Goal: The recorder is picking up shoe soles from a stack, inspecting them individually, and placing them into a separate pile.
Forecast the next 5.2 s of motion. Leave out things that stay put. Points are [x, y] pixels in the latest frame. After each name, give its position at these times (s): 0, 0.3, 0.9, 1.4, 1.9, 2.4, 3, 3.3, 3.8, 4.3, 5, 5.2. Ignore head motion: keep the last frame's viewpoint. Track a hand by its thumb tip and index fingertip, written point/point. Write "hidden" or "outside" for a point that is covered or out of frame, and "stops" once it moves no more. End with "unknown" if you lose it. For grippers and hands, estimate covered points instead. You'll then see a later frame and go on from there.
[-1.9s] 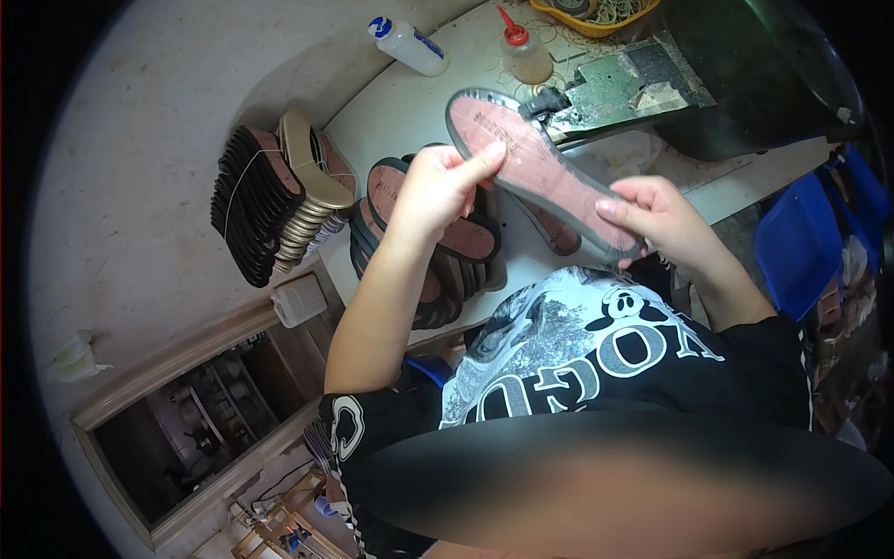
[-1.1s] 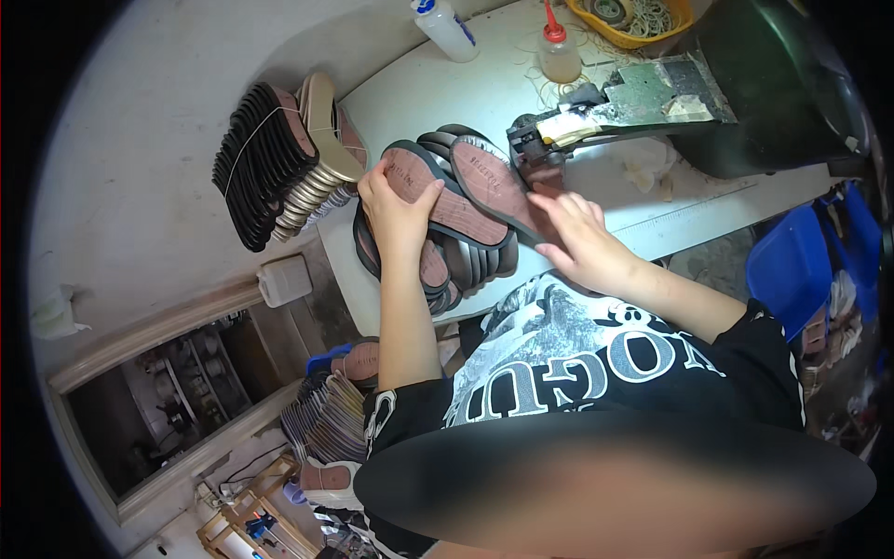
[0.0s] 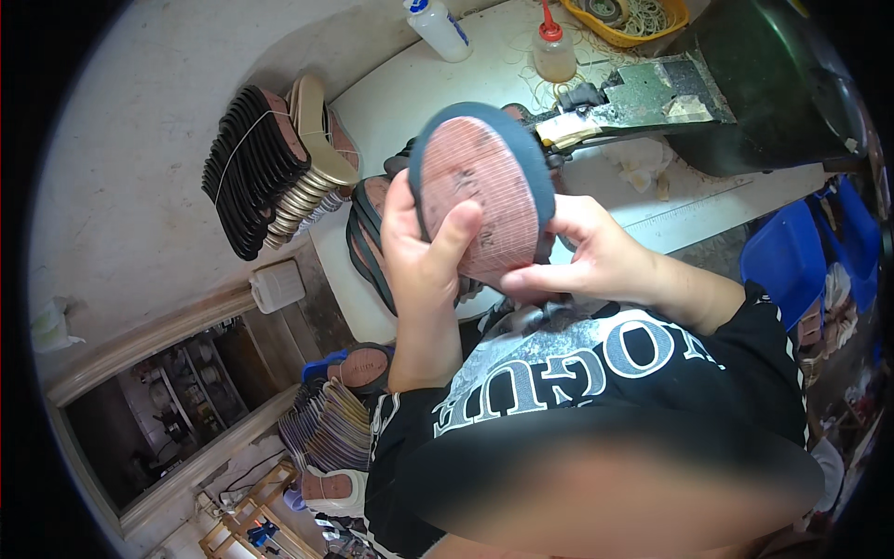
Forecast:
pink sole with dark edging: [485, 203] [531, 206] [545, 182] [567, 164] [543, 130] [534, 122] [504, 138] [488, 171] [564, 210] [561, 154] [542, 132] [530, 125]
left hand: [469, 204]/[450, 156] [496, 167]/[491, 137] [491, 132]/[486, 121] [506, 94]/[501, 94] [491, 58]/[468, 67] [532, 124]/[519, 86] [531, 129]/[509, 113] [533, 135]/[507, 142] [561, 127]/[536, 170] [542, 86]/[501, 122] [538, 111]/[505, 99] [524, 91]/[479, 44]
right hand: [523, 288]/[500, 236] [536, 239]/[495, 193] [565, 154]/[560, 180] [630, 190]/[608, 205] [589, 169]/[564, 182] [569, 148]/[538, 153] [574, 137]/[538, 153] [573, 122]/[540, 143] [584, 151]/[558, 164] [592, 204]/[573, 202] [556, 187]/[539, 193] [557, 171]/[536, 173]

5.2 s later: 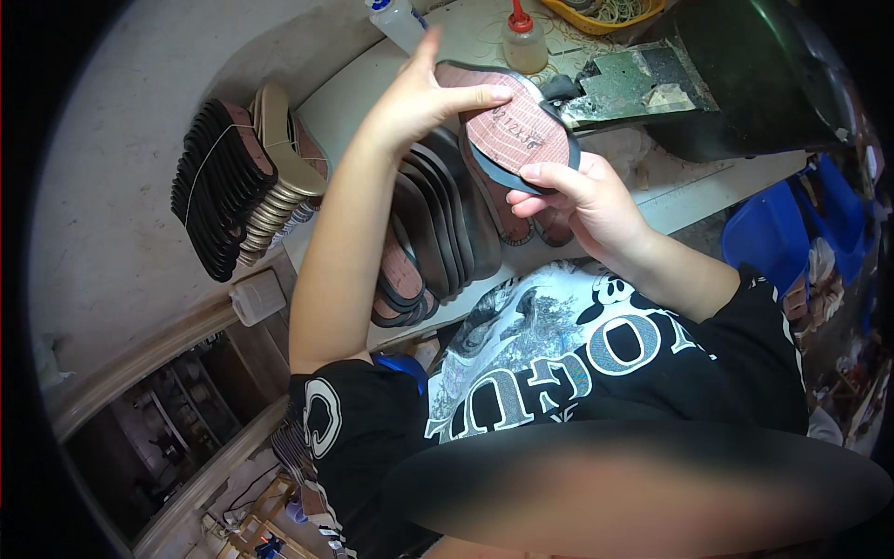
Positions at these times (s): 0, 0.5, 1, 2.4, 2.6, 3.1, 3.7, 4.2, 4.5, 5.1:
pink sole with dark edging: [503, 122] [498, 124] [505, 193] [491, 209] [491, 193] [483, 197] stops
pink sole with dark edging: hidden hidden hidden hidden hidden hidden [389, 235] [394, 193] [402, 193] [399, 211]
stack of dark and pink soles: [444, 221] [444, 221] [444, 221] [444, 221] [444, 221] [417, 223] [406, 241] [367, 232] [367, 230] [348, 256]
left hand: [495, 87]/[445, 40] [497, 108]/[473, 97] [520, 137]/[483, 163] [391, 162]/[363, 144] [379, 177]/[367, 168] [446, 207]/[396, 190] [367, 245]/[340, 226] [420, 217]/[394, 209] [419, 208]/[391, 205] [410, 240]/[381, 233]
right hand: [534, 170]/[512, 173] [544, 120]/[510, 129] [537, 162]/[522, 169] [547, 243]/[549, 240] [540, 240]/[537, 198] [515, 291]/[508, 275] [493, 260]/[489, 241] [437, 269]/[421, 232] [440, 238]/[440, 220] [449, 259]/[450, 230]

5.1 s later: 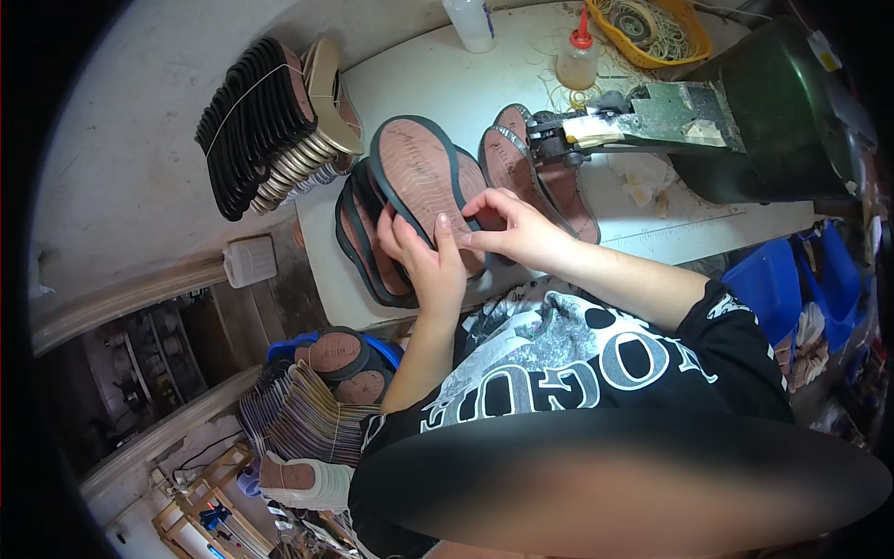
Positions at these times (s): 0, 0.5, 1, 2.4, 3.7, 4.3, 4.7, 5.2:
pink sole with dark edging: [426, 189] [461, 221] [517, 176] [561, 123] [505, 148] [535, 209] [600, 194] [561, 132]
left hand: [432, 219]/[403, 208] [398, 182]/[428, 168] [492, 157]/[486, 133] [530, 52]/[487, 36] [551, 122]/[520, 122] [574, 132]/[548, 155] [582, 123]/[537, 159] [560, 99]/[550, 104]
right hand: [467, 246]/[472, 219] [499, 243]/[476, 233] [549, 199]/[549, 212] [593, 160]/[564, 182] [593, 118]/[557, 132] [594, 124]/[567, 138] [618, 247]/[597, 239] [578, 157]/[553, 157]

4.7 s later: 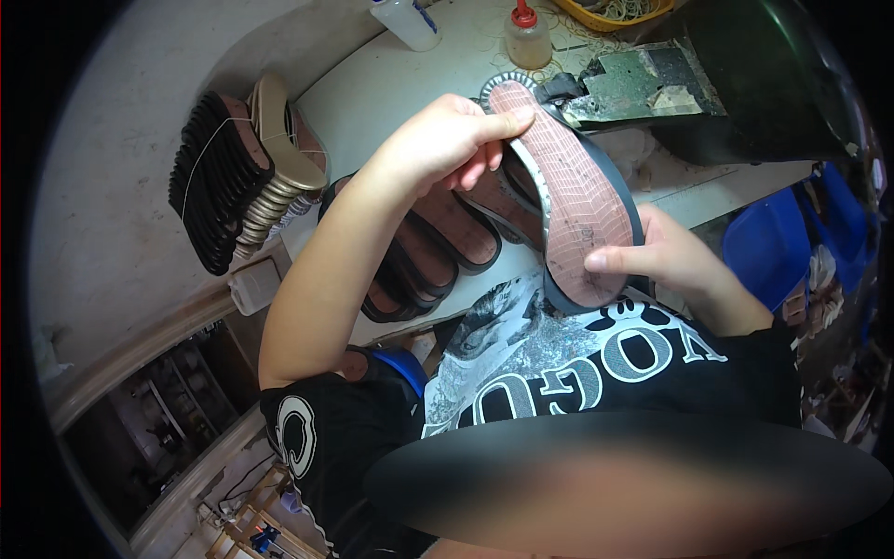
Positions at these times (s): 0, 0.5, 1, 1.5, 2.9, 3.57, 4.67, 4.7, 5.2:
pink sole with dark edging: [567, 191] [517, 129] [513, 123] [502, 118] [541, 154] [464, 215] [429, 234] [429, 237] [437, 246]
left hand: [537, 116]/[496, 164] [507, 95]/[504, 96] [506, 108]/[442, 60] [496, 109]/[475, 82] [517, 136]/[490, 182] [401, 204]/[380, 174] [476, 264]/[467, 238] [479, 268]/[470, 242] [448, 258]/[455, 234]
right hand: [591, 248]/[571, 238] [536, 156]/[513, 157] [529, 185]/[512, 192] [534, 132]/[506, 143] [595, 204]/[582, 208] [511, 247]/[498, 254] [510, 232]/[518, 225] stops

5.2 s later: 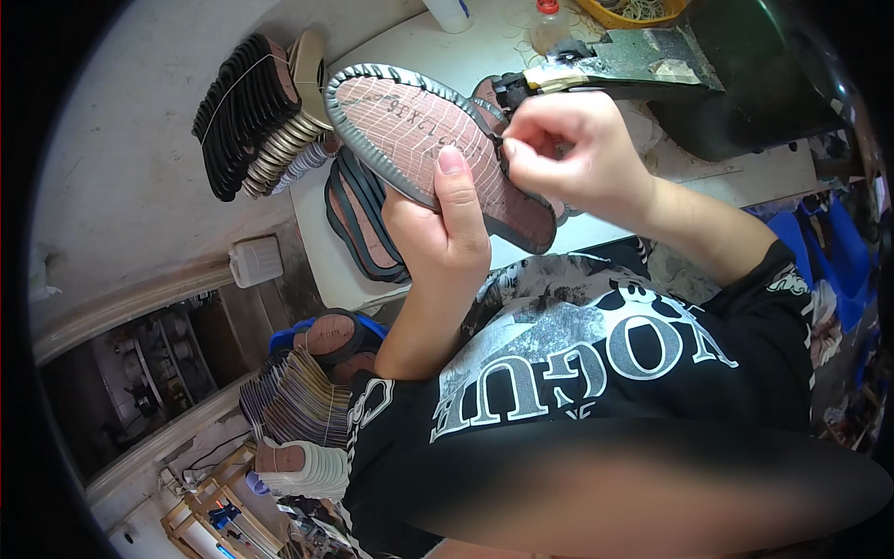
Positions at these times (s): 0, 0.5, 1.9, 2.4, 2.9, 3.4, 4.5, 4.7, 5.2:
pink sole with dark edging: [444, 157] [503, 145] [509, 153] hidden hidden hidden [503, 149] stops
pink sole with dark edging: [452, 145] [452, 145] [449, 186] [466, 154] [525, 176] [517, 153] [531, 74] [525, 76] [501, 88]
left hand: [455, 156]/[463, 149] [452, 115]/[450, 95] [456, 172]/[405, 137] [435, 135]/[425, 103] [484, 118]/[483, 94] [468, 84]/[463, 76] [502, 15]/outside [531, 63]/[536, 38] [533, 74]/[501, 70]
right hand: [514, 162]/[523, 153] [586, 178]/[567, 165] [540, 205]/[567, 222] [512, 185]/[508, 145] [556, 181]/[514, 179] [569, 108]/[543, 161] [556, 101]/[524, 132] [549, 84]/[516, 117] [557, 71]/[520, 100]

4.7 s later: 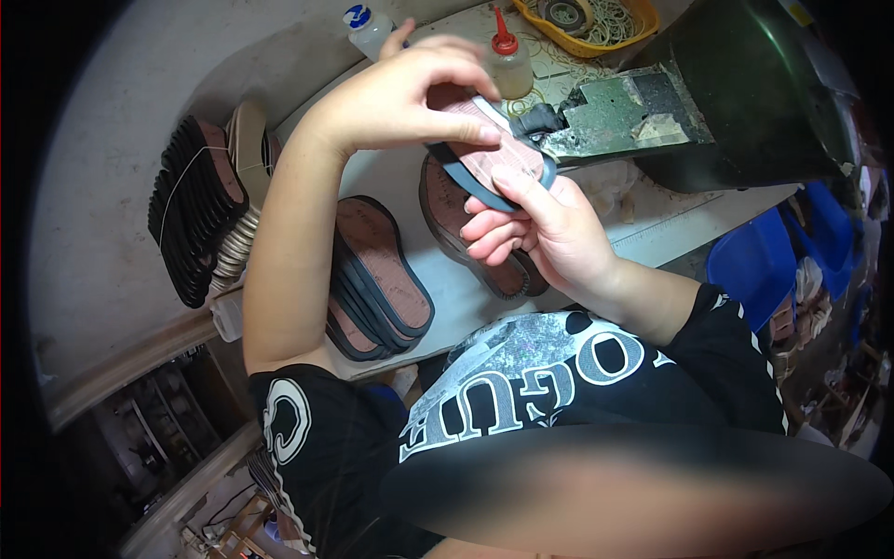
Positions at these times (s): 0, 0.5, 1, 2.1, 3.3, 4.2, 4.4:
pink sole with dark edging: [482, 147] [455, 166] [433, 216] [494, 227] [520, 294] [517, 266] [536, 266]
left hand: [488, 134]/[490, 95] [491, 149]/[454, 143] [483, 153]/[454, 169] [470, 177]/[466, 155] [533, 296]/[509, 259] [527, 270]/[511, 241] [544, 280]/[524, 255]
right hand: [510, 169]/[476, 205] [519, 151]/[478, 181] [517, 143]/[486, 169] [522, 322]/[501, 302] [549, 251]/[543, 250] [561, 256]/[574, 252] [585, 256]/[593, 260]

